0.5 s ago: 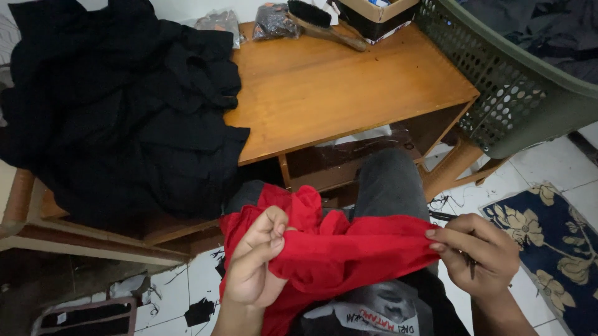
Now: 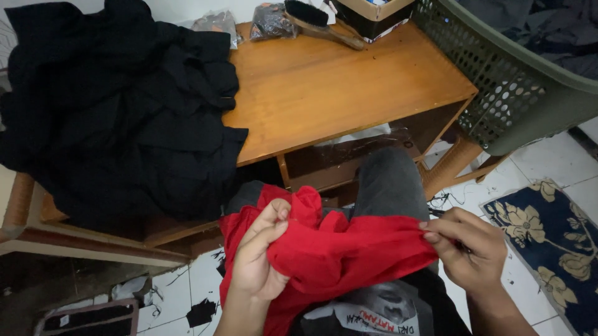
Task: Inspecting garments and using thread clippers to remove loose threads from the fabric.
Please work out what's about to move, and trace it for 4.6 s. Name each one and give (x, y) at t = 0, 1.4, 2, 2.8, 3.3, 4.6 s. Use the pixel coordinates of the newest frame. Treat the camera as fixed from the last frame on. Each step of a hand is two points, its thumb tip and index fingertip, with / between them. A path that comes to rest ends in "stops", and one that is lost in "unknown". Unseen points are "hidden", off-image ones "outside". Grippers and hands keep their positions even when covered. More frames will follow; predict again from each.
red garment: (322, 250) (333, 241) (327, 243) (318, 234) (326, 237) (326, 239)
black thread clippers: (458, 243) (495, 201) (457, 248) (397, 226) (467, 237) (479, 221)
left hand: (285, 223)/(281, 218) (345, 240)/(348, 248) (330, 204)/(334, 217) (357, 244)/(360, 217) (329, 214)/(330, 205) (287, 198)/(295, 198)
right hand: (427, 233)/(422, 225) (467, 194)/(471, 193) (442, 246)/(444, 250) (369, 229)/(373, 202) (441, 230)/(431, 232) (459, 215)/(455, 213)

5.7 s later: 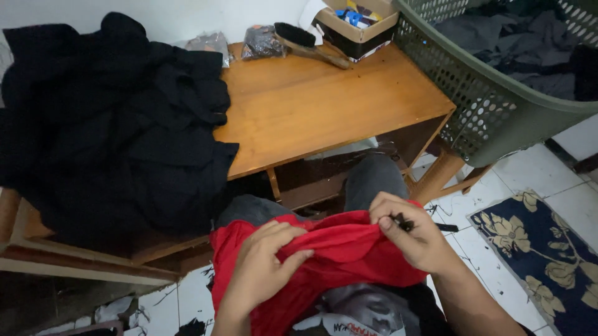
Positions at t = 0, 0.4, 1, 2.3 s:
black thread clippers: (403, 222) (415, 219) (427, 200) hidden
left hand: (310, 250)/(310, 235) (294, 246)/(302, 254) (315, 282)/(302, 280) (302, 245)/(276, 204)
right hand: (380, 219)/(372, 232) (391, 213)/(377, 220) (405, 190)/(395, 203) outside/(335, 334)

